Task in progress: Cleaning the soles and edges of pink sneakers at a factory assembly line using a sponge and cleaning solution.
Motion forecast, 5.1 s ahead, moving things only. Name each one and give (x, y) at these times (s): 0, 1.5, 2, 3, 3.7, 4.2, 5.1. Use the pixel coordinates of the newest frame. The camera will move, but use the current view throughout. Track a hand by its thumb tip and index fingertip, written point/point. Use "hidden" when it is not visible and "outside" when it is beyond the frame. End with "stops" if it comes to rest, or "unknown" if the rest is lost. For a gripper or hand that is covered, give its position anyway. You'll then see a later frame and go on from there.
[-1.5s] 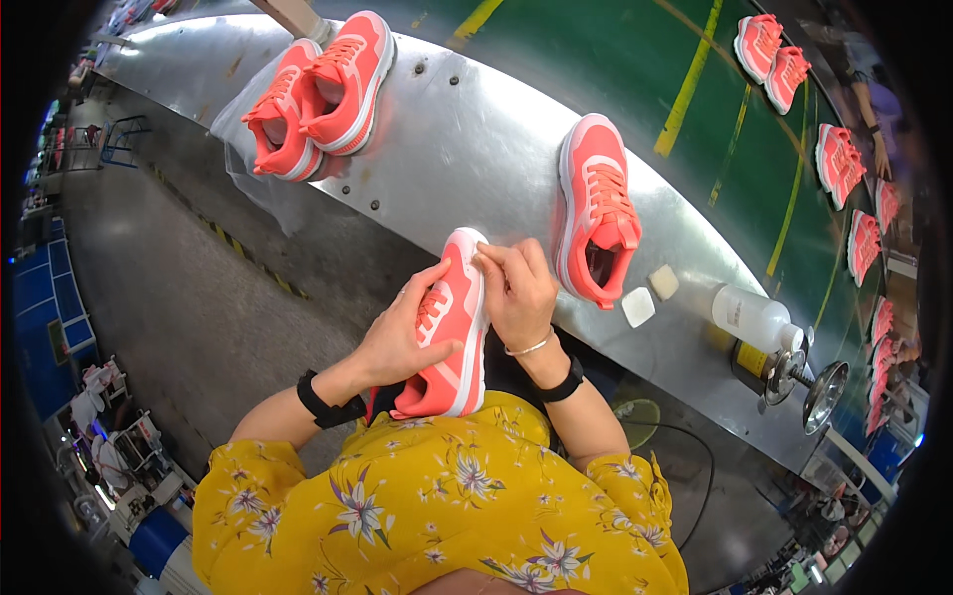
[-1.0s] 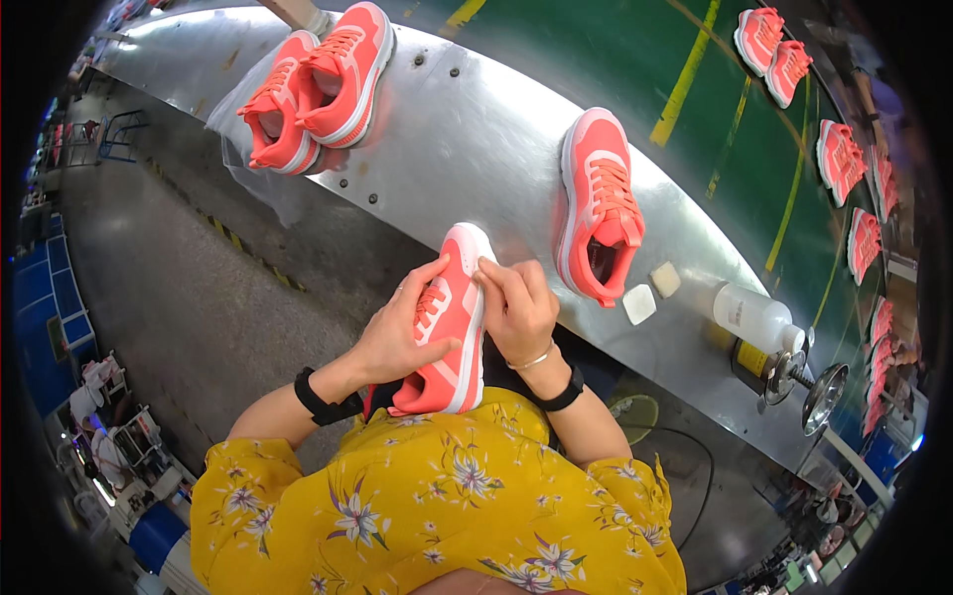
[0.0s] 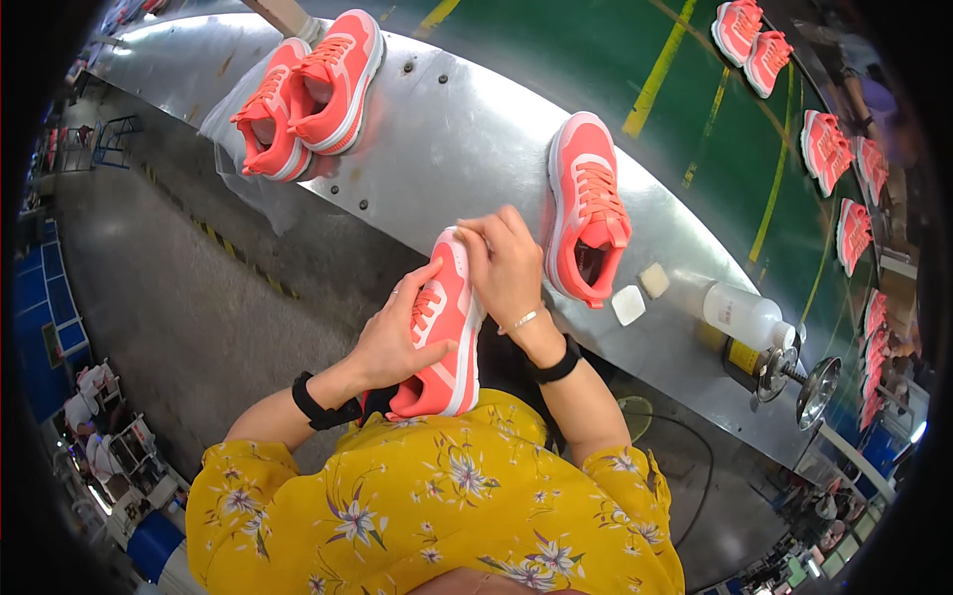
pink sneaker with white sole: (444, 327) (407, 250) (406, 249) (393, 248) (395, 250) (396, 248) (413, 254)
small white cleaning wad: (454, 232) (465, 227) (475, 240) (421, 217) (438, 223) (447, 223) (501, 264)
left hand: (448, 347)/(434, 264) (414, 291)/(454, 278) (419, 290)/(458, 284) (431, 295)/(458, 289) stops
right hand: (466, 231)/(468, 229) (470, 233)/(475, 227) (479, 251)/(482, 237) (432, 219)/(439, 215) (447, 225)/(450, 221) (458, 227)/(458, 222) (509, 268)/(509, 256)

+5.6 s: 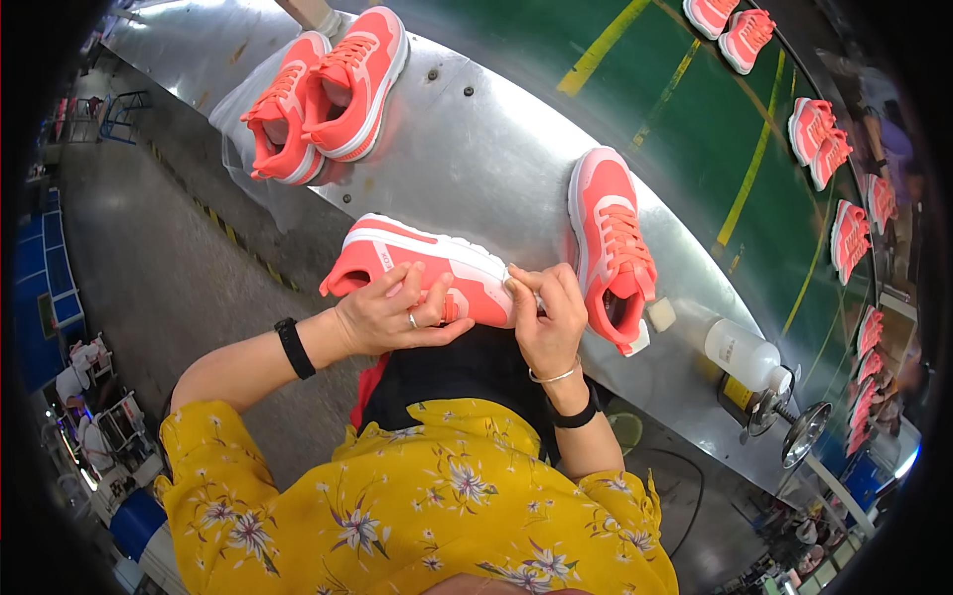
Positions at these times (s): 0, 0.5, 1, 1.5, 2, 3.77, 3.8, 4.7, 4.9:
pink sneaker with white sole: (426, 272) (429, 273) (407, 265) (400, 258) (426, 264) (581, 193) (584, 193) (566, 181) (535, 168)
pink sneaker with white sole: (610, 248) (610, 248) (610, 248) (610, 248) (610, 248) (638, 220) (640, 221) (620, 219) (581, 237)
small white cleaning wad: (509, 278) (531, 310) (445, 245) (444, 241) (526, 287) (695, 261) (699, 260) (661, 254) (601, 255)
left hand: (433, 309)/(469, 315) (432, 305)/(472, 313) (439, 308)/(473, 310) (440, 311)/(473, 310) (435, 309)/(475, 308) (544, 208)/(547, 176) (544, 205)/(548, 174) (512, 180)/(524, 155) (466, 184)/(470, 160)
right hand: (520, 285)/(521, 273) (535, 306)/(536, 296) (456, 255)/(459, 248) (453, 247)/(459, 246) (533, 294)/(537, 287) (713, 264)/(704, 249) (716, 263)/(707, 248) (679, 256)/(670, 244) (619, 251)/(607, 242)

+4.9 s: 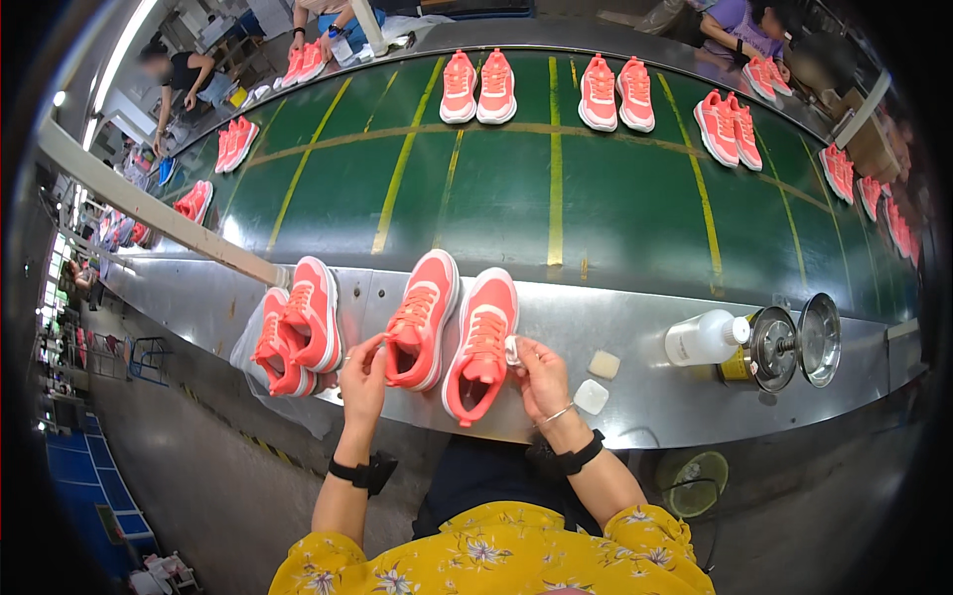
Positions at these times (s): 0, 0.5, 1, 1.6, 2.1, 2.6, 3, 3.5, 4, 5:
pink sneaker with white sole: (421, 320) (429, 293) (342, 171) (360, 179) stops
pink sneaker with white sole: (481, 347) (476, 330) (384, 181) (405, 183) stops
pink sneaker with white sole: (459, 88) (459, 88) (459, 88) (459, 88) (440, 73) (438, 87) (470, 149) (458, 302) (455, 294) (455, 294)
pink sneaker with white sole: (496, 88) (496, 88) (496, 88) (496, 88) (482, 94) (480, 101) (492, 200) (427, 338) (424, 324) (424, 324)
small white cleaning wad: (512, 350) (540, 292) (529, 304) (538, 319) (541, 327) (533, 321) (548, 298) (554, 294) (566, 294) (576, 299)
left hand: (387, 352)/(385, 336) (430, 350)/(437, 313) (349, 206)/(342, 184) (445, 112)/(429, 86) (491, 83)/(475, 55) (491, 97)/(487, 68) (467, 206)/(486, 196) (434, 360)/(448, 357) (542, 345)/(539, 339) (564, 341)/(564, 336)
right hand: (522, 339)/(513, 337) (550, 283)/(538, 281) (534, 296)/(524, 296) (540, 315)/(535, 311) (544, 324)/(543, 323) (536, 317)/(535, 315) (549, 298)/(548, 292) (552, 291)/(549, 286) (566, 290)/(563, 283) (576, 294)/(574, 288)

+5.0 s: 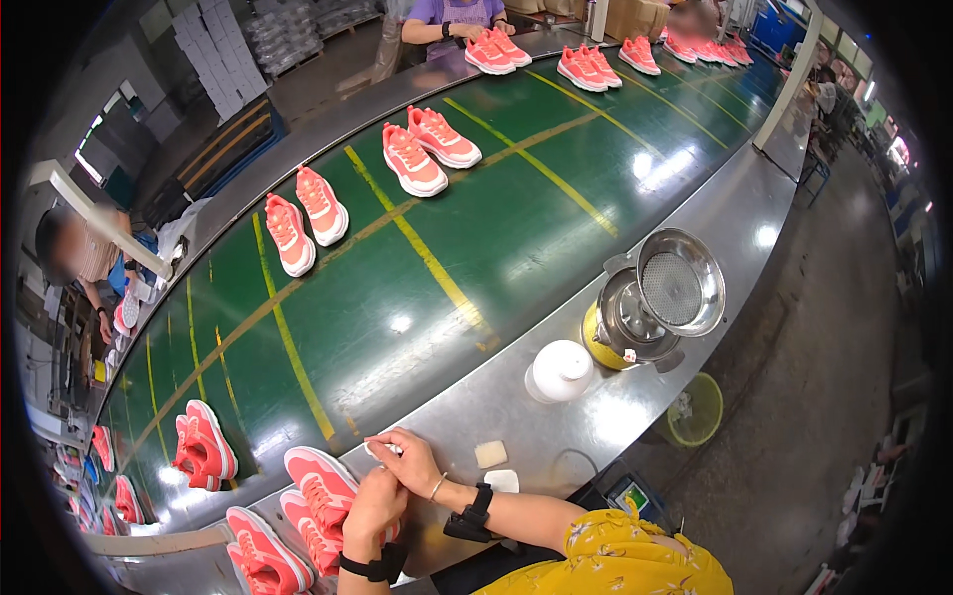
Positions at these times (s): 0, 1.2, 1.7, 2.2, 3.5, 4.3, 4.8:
small white cleaning wad: (378, 446) (381, 438) (384, 432) (397, 423) (411, 414) (417, 410) (418, 402)
left hand: (404, 484)/(405, 477) (387, 444)/(379, 429) (383, 439)/(375, 430) (399, 433)/(399, 426) (411, 432)/(406, 407) (418, 423)/(413, 401) (426, 419)/(424, 399)
right hand: (372, 445)/(371, 438) (386, 431)/(373, 431) (390, 429)/(377, 429) (399, 424)/(387, 416) (409, 416)/(394, 413) (420, 408)/(407, 410) (425, 405)/(409, 406)

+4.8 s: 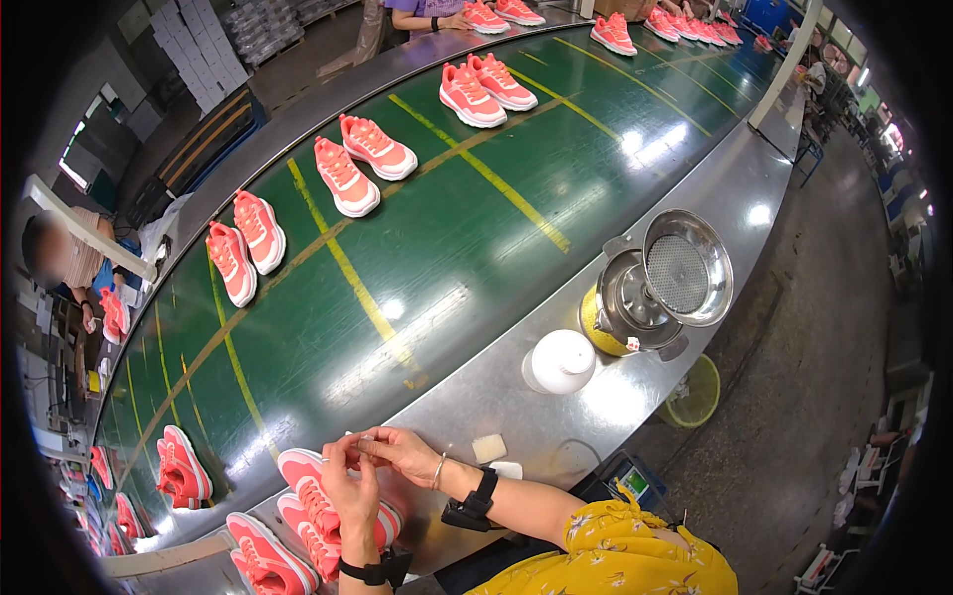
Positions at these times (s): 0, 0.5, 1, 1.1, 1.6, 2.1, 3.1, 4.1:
pink sneaker with white sole: (313, 488) (313, 488) (313, 488) (313, 488) (313, 488) (350, 499) (426, 471) (429, 476)
small white cleaning wad: (354, 439) (359, 434) (364, 431) (368, 430) (388, 414) (384, 419) (682, 199) (701, 197)
left hand: (362, 455)/(357, 438) (369, 452)/(365, 433) (375, 448)/(371, 429) (378, 446)/(374, 428) (399, 441)/(390, 418) (405, 524)/(384, 513) (490, 508)/(464, 499) (494, 511)/(468, 506)
right hand: (361, 442)/(349, 441) (366, 437)/(354, 437) (372, 433)/(359, 433) (374, 431)/(362, 432) (397, 422)/(385, 421) (387, 419)/(381, 416) (684, 207)/(687, 196) (697, 215)/(694, 202)

